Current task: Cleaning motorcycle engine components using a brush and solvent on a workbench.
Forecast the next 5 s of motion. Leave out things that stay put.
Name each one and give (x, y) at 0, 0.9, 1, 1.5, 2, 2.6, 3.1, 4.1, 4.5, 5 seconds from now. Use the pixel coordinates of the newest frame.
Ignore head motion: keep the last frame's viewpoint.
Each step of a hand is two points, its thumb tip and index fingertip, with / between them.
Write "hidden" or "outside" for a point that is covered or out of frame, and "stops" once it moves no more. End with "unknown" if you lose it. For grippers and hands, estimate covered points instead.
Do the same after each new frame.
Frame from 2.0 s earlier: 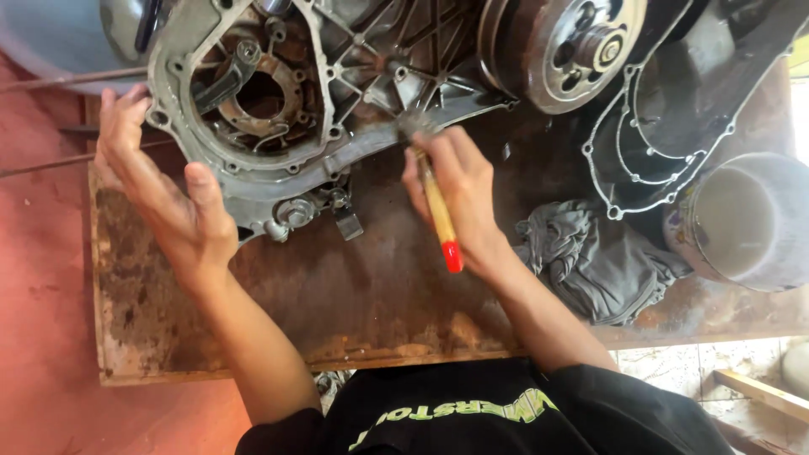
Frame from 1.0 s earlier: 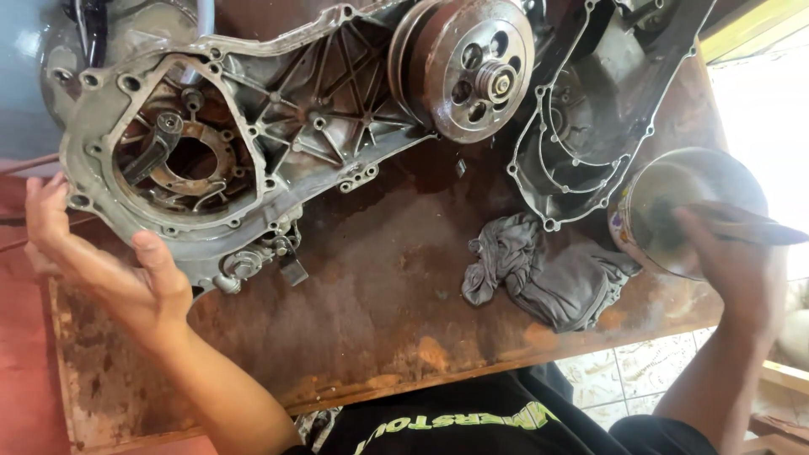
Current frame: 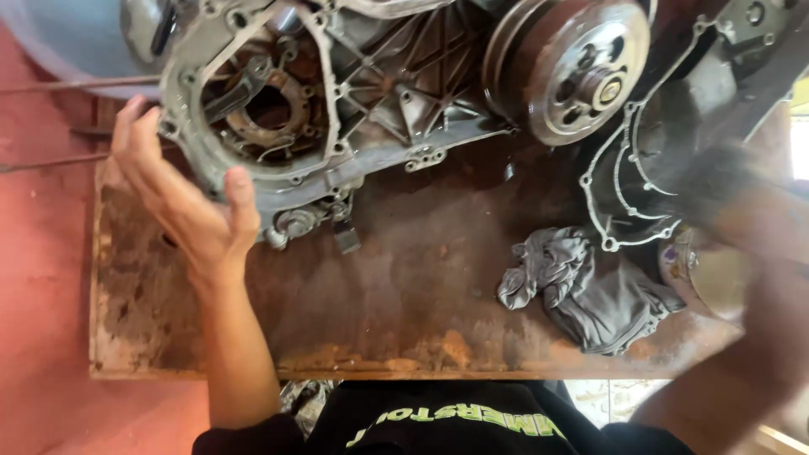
wooden paintbrush with red tip: (700, 251) (441, 142) (459, 141) (543, 183) (611, 177) (722, 103) (732, 33) (716, 45) (711, 50) (759, 88)
left hand: (234, 166)/(152, 115) (233, 167)/(154, 110) (232, 170)/(154, 111) (235, 167)/(153, 110) (226, 159)/(143, 105) (236, 158)/(145, 111) (236, 153)/(148, 105) (242, 152)/(159, 101) (243, 151)/(158, 102) (241, 161)/(158, 110)

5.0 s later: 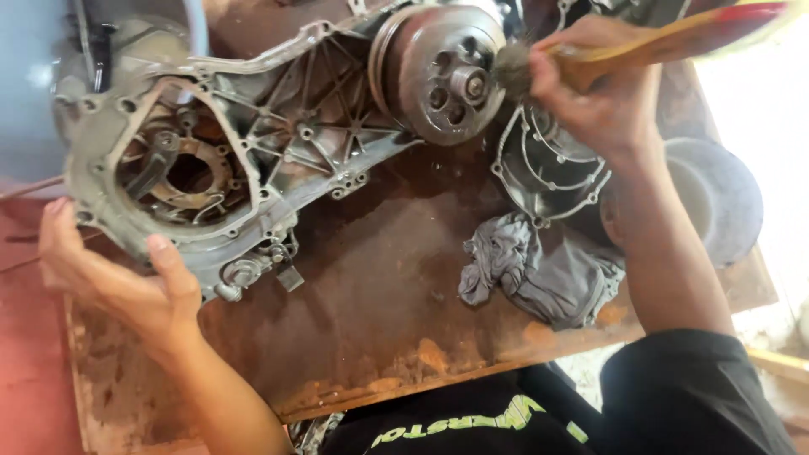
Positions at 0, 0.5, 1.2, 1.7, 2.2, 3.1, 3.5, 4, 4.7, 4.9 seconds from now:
wooden paintbrush with red tip: (626, 53) outside (441, 239) (440, 211) (294, 176) (732, 202) (765, 217) (471, 185) (254, 208) (235, 168)
left hand: (158, 239)/(67, 212) (149, 244)/(58, 216) (146, 239)/(54, 210) (145, 239)/(57, 210) (147, 243)/(69, 213) (147, 251)/(60, 216) (126, 249)/(45, 216) (121, 244)/(59, 211) (136, 243)/(59, 212) (137, 247)/(54, 212)
right hand: (526, 62)/(535, 59) (530, 26)/(544, 27) (411, 181)/(413, 170) (390, 176)/(397, 171) (308, 184)/(302, 163) (686, 189)/(695, 196) (721, 203)/(721, 210) (410, 161)/(410, 139) (244, 192)/(235, 178) (203, 168)/(188, 152)

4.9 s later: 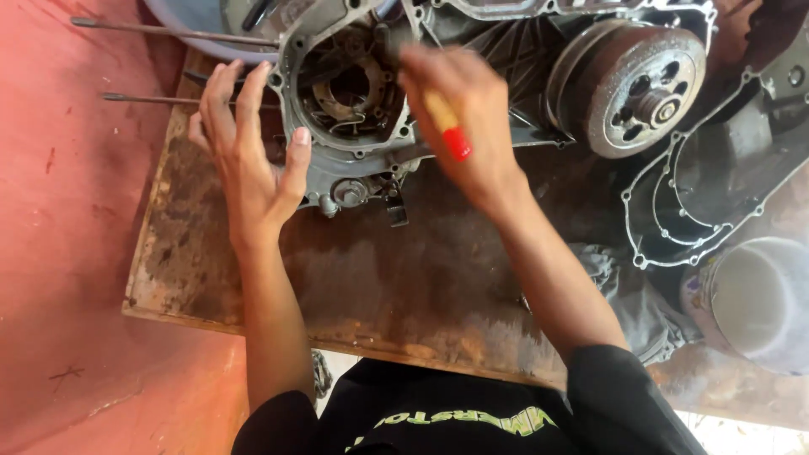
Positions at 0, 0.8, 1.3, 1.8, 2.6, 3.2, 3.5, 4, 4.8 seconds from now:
wooden paintbrush with red tip: (430, 97) (405, 69) (378, 87) (365, 104) (430, 84) (333, 89) (371, 108) (370, 119) (369, 98)
left hand: (307, 126)/(259, 61) (299, 140)/(251, 66) (296, 148)/(263, 72) (301, 155)/(263, 73) (300, 160)/(260, 71) (299, 159)/(255, 74) (299, 159)/(267, 91) (305, 162)/(270, 93) (291, 165)/(270, 98)
right hand: (401, 84)/(403, 63) (348, 35)/(353, 24) (332, 42)/(339, 42) (313, 66)/(324, 67) (359, 57)/(372, 65) (298, 49)/(309, 35) (303, 89)/(315, 74) (315, 116)/(325, 111) (314, 58)/(321, 58)

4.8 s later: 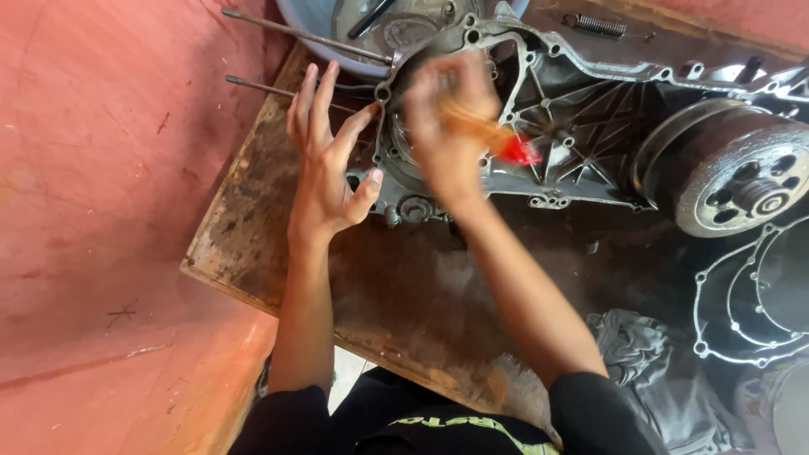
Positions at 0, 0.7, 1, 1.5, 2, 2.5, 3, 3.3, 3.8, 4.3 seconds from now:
wooden paintbrush with red tip: (468, 123) (444, 172) (461, 152) (497, 160) (573, 123) (499, 169) (447, 155) (450, 158) (438, 150) (427, 145)
right hand: (428, 76)/(435, 78) (419, 175)/(423, 163) (417, 149)/(421, 131) (472, 165)/(464, 143) (537, 138)/(537, 140) (478, 163)/(486, 155) (406, 144)/(423, 136) (410, 167)/(425, 159) (411, 171)/(426, 157) (391, 146)/(409, 140)

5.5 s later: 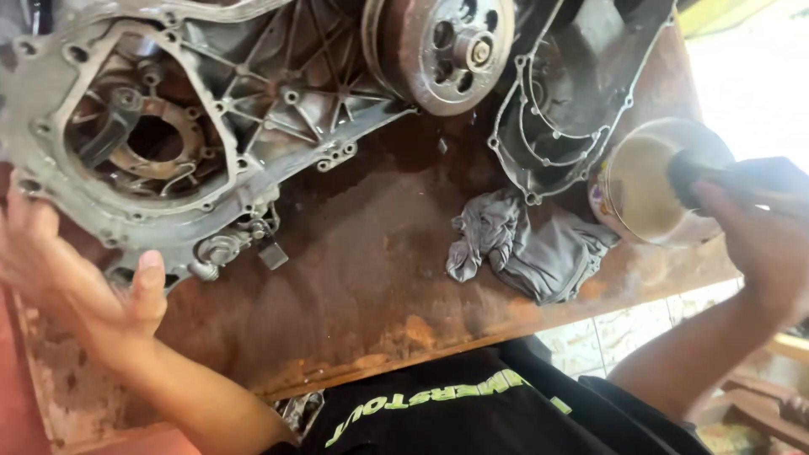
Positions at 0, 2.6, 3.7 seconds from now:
wooden paintbrush with red tip: (752, 193) (154, 77) (97, 109)
left hand: (153, 257)/(42, 188) outside/(28, 5) (13, 41)/outside
right hand: (721, 194)/(734, 184) (89, 55)/(87, 35) (54, 45)/(29, 18)

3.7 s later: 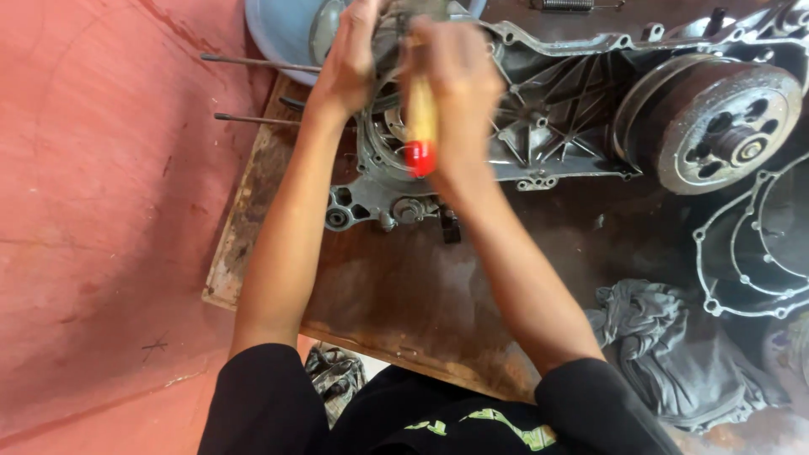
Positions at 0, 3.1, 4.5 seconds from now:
wooden paintbrush with red tip: (418, 95) (498, 212) outside
left hand: (385, 28)/outside (350, 20)/(345, 43) unknown
right hand: (423, 44)/(429, 25) (481, 200)/(481, 180) outside

